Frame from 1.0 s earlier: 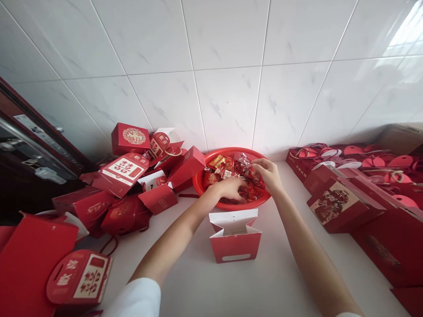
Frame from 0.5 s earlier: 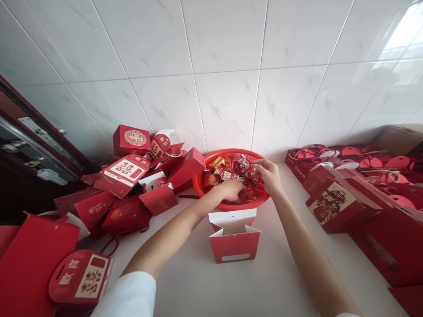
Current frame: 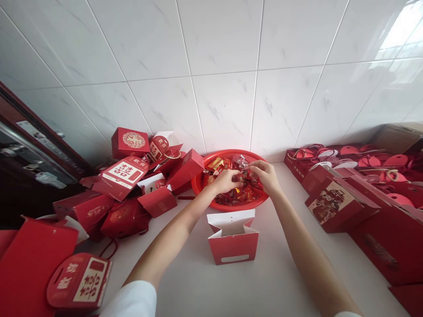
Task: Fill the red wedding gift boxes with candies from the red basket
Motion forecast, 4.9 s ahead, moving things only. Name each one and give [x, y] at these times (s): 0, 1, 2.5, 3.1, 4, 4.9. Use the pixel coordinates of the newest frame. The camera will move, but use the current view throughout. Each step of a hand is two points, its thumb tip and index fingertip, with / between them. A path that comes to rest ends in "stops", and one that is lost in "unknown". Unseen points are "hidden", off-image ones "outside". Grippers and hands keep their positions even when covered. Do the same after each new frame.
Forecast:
left hand: [244, 185]/[244, 179] [237, 166]/[235, 175] unknown

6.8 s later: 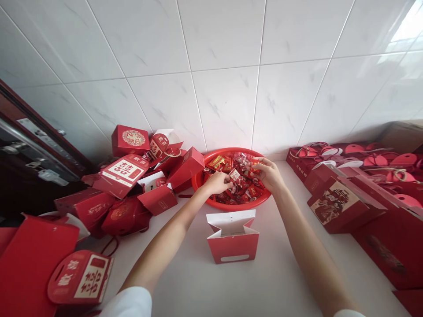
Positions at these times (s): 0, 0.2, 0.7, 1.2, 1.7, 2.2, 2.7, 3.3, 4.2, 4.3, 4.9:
handful of wrapped candies: [256, 167] [255, 167] [264, 165] [266, 165] [265, 165] [253, 163] [247, 165] [249, 163] stops
left hand: [232, 184]/[227, 188] [228, 170]/[227, 174] [226, 177]/[230, 175] [252, 181]/[261, 179] [244, 171]/[239, 173] [243, 162]/[240, 158] [239, 159]/[242, 160] [231, 207]/[234, 206] [234, 183]/[238, 177] [233, 183]/[236, 175] [230, 177]/[232, 181]
right hand: [252, 166]/[255, 162] [253, 164]/[254, 159] [263, 161]/[268, 158] [265, 159]/[271, 156] [264, 160]/[269, 156] [255, 162]/[258, 158] [246, 165]/[250, 161] [249, 161]/[254, 160] stops

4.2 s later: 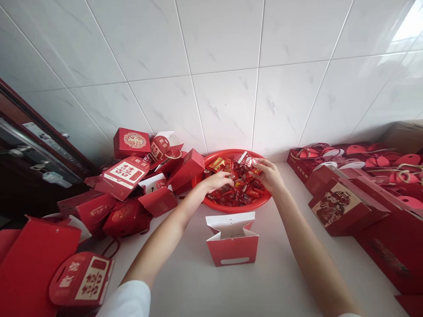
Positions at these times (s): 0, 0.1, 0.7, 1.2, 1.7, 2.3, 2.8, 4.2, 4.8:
handful of wrapped candies: [250, 164] [250, 164] [250, 163] [252, 164] [251, 164] [250, 164] [250, 165] [243, 172] [248, 169]
left hand: [234, 185]/[238, 178] [233, 185]/[237, 177] [230, 179]/[232, 183] [226, 174]/[228, 179] [212, 183]/[219, 183] [215, 190]/[218, 172] [220, 185]/[218, 172] [240, 173]/[238, 169] [213, 190]/[217, 185]
right hand: [250, 163]/[254, 161] [250, 163]/[254, 162] [250, 164]/[254, 161] [250, 162]/[255, 162] [251, 163]/[255, 162] [250, 163]/[254, 162] [250, 162]/[254, 162] [241, 169]/[243, 172] [251, 160]/[256, 168]

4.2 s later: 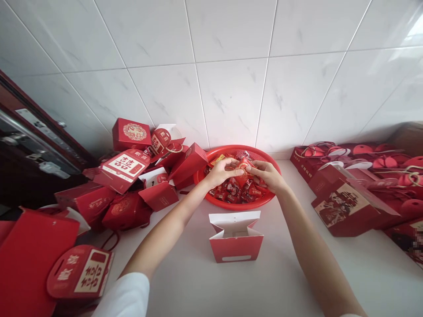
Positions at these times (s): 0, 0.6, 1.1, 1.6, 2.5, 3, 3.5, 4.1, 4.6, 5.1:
red gift box with oval window: [236, 240] [236, 240] [236, 240] [236, 240] [236, 240] [240, 225] [243, 229] stops
handful of wrapped candies: [247, 168] [253, 166] [253, 164] [253, 164] [255, 166] [244, 182] [238, 204] [251, 190] hidden hidden
left hand: [245, 170]/[242, 165] [215, 185]/[219, 181] [223, 189]/[218, 187] [224, 175]/[221, 175] [235, 233]/[243, 228] [236, 208]/[240, 203] [240, 230]/[244, 204] [240, 222]/[243, 201] [239, 227]/[245, 204] [238, 227]/[245, 201]
right hand: [246, 166]/[247, 169] [257, 157]/[261, 165] [256, 157]/[260, 165] [256, 157]/[260, 164] [259, 158]/[263, 166] [251, 175]/[252, 180] [239, 207]/[241, 201] [247, 173]/[248, 187] [227, 194]/[228, 202] [236, 202]/[229, 192]

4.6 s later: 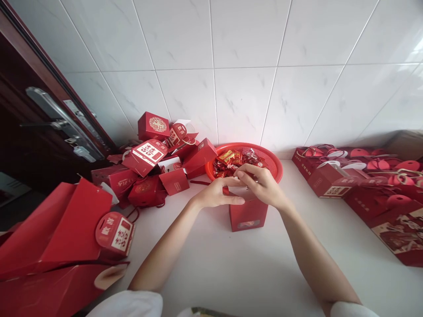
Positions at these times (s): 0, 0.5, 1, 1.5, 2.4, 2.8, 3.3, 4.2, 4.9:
red gift box with oval window: [248, 210] [248, 209] [244, 206] [241, 206] [245, 199] [250, 192] [259, 194] [362, 199] [368, 200]
left hand: [245, 203]/[251, 187] [244, 203]/[251, 185] [240, 194]/[245, 180] [234, 182]/[236, 176] [228, 173]/[228, 177] [228, 178]/[229, 174] [238, 181]/[239, 176] [242, 186]/[244, 186] [242, 187]/[245, 188]
right hand: [238, 173]/[238, 182] [246, 178]/[239, 173] [255, 193]/[254, 190] [254, 181]/[257, 181] [252, 166]/[256, 178] [256, 163]/[261, 174] [267, 169]/[262, 171] [382, 191]/[385, 199] [355, 194]/[391, 187]

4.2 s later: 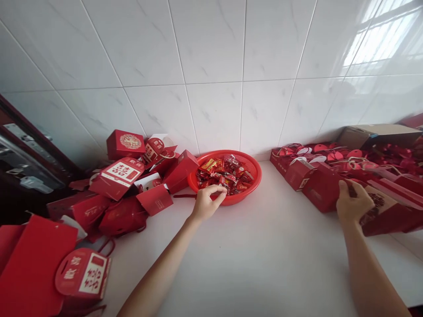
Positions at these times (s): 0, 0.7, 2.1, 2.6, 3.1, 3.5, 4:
red gift box with gold emblem and rope handle: [126, 144] [126, 144] [121, 142] [209, 174] [247, 235] [249, 240] [239, 249]
left hand: [225, 193]/[227, 193] [225, 194]/[228, 195] [122, 132]/[99, 130] [190, 161]/[206, 173] [235, 215]/[236, 215] [247, 228]/[247, 209] [221, 216]/[235, 218]
right hand: [338, 178]/[341, 185] [319, 185]/[341, 174] [257, 215]/[251, 217] [259, 211]/[255, 203] [256, 213]/[252, 213] [253, 215]/[249, 203] [252, 238]/[246, 232]

